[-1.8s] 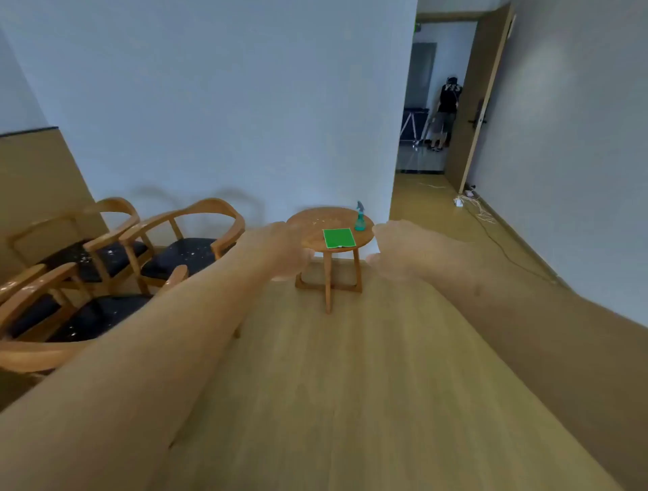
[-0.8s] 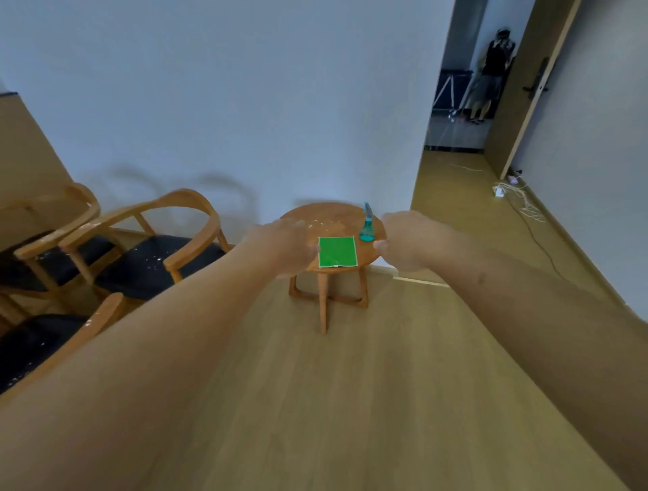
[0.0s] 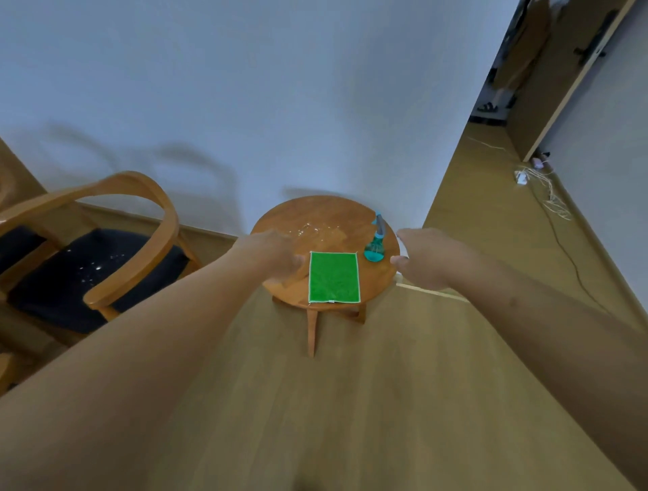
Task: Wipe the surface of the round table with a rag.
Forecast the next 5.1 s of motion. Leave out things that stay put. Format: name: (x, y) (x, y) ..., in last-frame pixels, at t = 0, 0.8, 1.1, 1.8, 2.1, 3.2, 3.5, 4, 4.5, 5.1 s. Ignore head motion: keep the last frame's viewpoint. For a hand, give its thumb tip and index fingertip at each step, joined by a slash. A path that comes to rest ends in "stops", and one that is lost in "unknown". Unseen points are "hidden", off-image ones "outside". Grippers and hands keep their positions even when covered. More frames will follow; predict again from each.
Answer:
green rag with white trim: (334, 277) (334, 277) (334, 277) (335, 282) (335, 252) (294, 240) (315, 225) (301, 264) (295, 259) (294, 291)
left hand: (302, 252)/(285, 251) (303, 226)/(292, 227) (297, 247)/(291, 244) (282, 263)/(272, 255) (282, 262)/(272, 255) (281, 266)/(271, 260) (282, 265)/(272, 259) (281, 265)/(272, 258) (264, 258)/(261, 251) (271, 261)/(267, 255)
right hand: (391, 250)/(396, 234) (347, 206)/(352, 201) (335, 236)/(340, 231) (315, 285)/(321, 274) (319, 250)/(331, 242) (280, 246)/(280, 235) (304, 226)/(305, 217) (288, 271)/(284, 263) (279, 261)/(282, 252) (278, 302)/(274, 285)

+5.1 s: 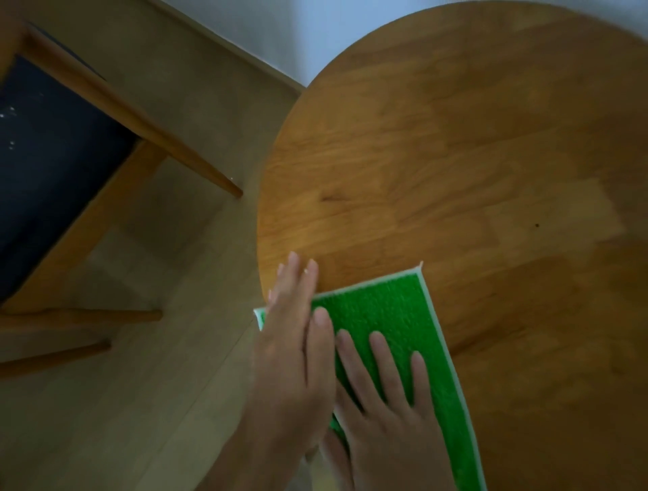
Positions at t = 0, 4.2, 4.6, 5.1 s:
green rag with white trim: (375, 380) outside (617, 417) (576, 348)
left hand: (323, 309)/(318, 256) outside unknown
right hand: (314, 420)/(317, 344) (587, 432)/(630, 393) unknown

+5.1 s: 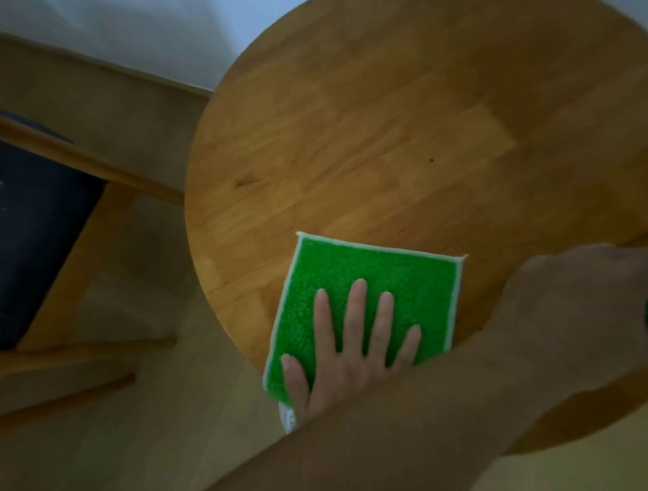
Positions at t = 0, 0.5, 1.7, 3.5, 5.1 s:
green rag with white trim: (486, 262) (438, 212) (347, 131) (553, 64) (308, 45)
teal spray bottle: (591, 240) (572, 298) stops

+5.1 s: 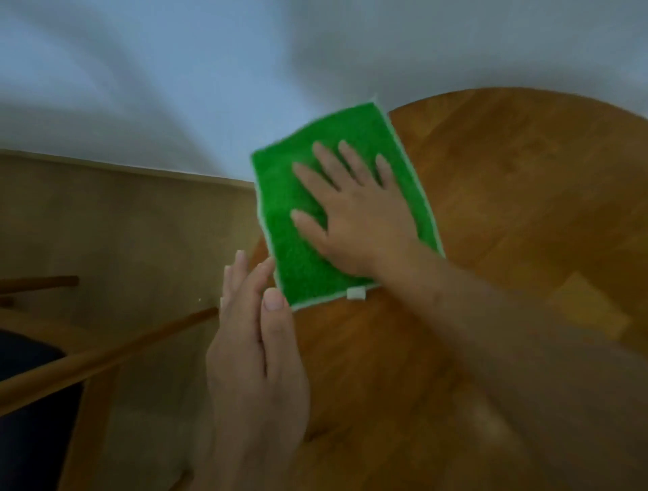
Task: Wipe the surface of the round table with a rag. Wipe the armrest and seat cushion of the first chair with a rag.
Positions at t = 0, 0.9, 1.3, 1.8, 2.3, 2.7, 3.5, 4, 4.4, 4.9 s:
green rag with white trim: (342, 206) (315, 436) (341, 441) outside hidden outside outside outside outside outside
left hand: (266, 293)/(274, 250) (269, 452)/(257, 396) (302, 476)/(279, 411) outside unknown
right hand: (296, 211)/(296, 162) (287, 457)/(291, 380) (384, 434)/(358, 379) outside unknown

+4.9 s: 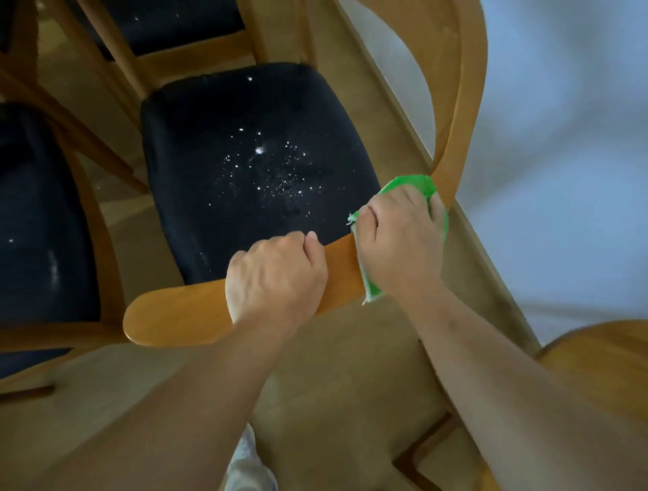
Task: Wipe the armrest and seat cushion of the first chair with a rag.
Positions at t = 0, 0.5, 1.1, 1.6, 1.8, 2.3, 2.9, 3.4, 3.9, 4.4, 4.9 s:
green rag with white trim: (400, 235) (427, 198) (417, 207) (419, 201) (424, 187) (444, 120) (437, 158) (438, 19) (436, 170) (438, 19) (444, 63)
left hand: (307, 230)/(303, 268) (306, 230)/(301, 269) (323, 217)/(317, 253) (322, 230)/(320, 258) (354, 194)/(353, 213) (405, 168)/(402, 204) (406, 175)/(401, 214) (408, 170)/(404, 212) (408, 171)/(401, 211) (408, 168)/(404, 214) (409, 109)/(426, 126)
right hand: (368, 209)/(370, 226) (406, 167)/(412, 200) (394, 186)/(388, 194) (394, 178)/(392, 166) (396, 187)/(467, 166) (426, 132)/(475, 109) (420, 174)/(439, 166) (435, 35)/(467, 5) (413, 180)/(424, 198) (427, 38)/(454, 3) (432, 67)/(450, 70)

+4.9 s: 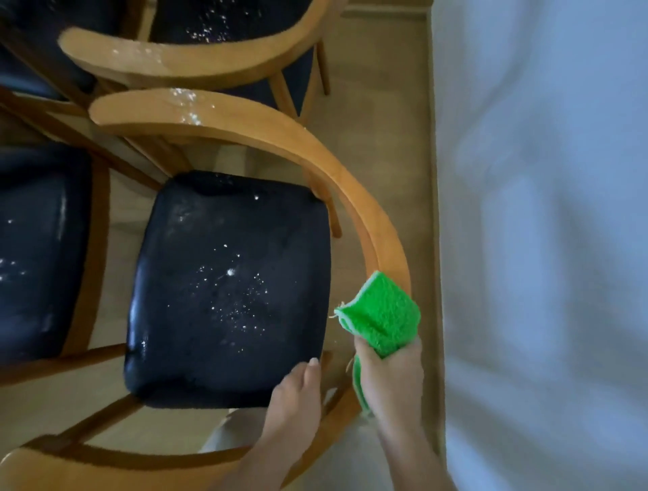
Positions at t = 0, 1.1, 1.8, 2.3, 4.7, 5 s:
green rag with white trim: (380, 324) (300, 159) (242, 123) (201, 117) (168, 164) (200, 231)
left hand: (314, 363)/(324, 383) (308, 163)/(309, 154) (226, 130)/(217, 120) (186, 175)/(184, 167) (171, 287)/(161, 298) (172, 294)/(157, 311)
right hand: (355, 334)/(391, 324) (291, 168)/(313, 134) (229, 115)/(255, 87) (188, 135)/(172, 90) (173, 188)/(154, 179) (190, 245)/(177, 230)

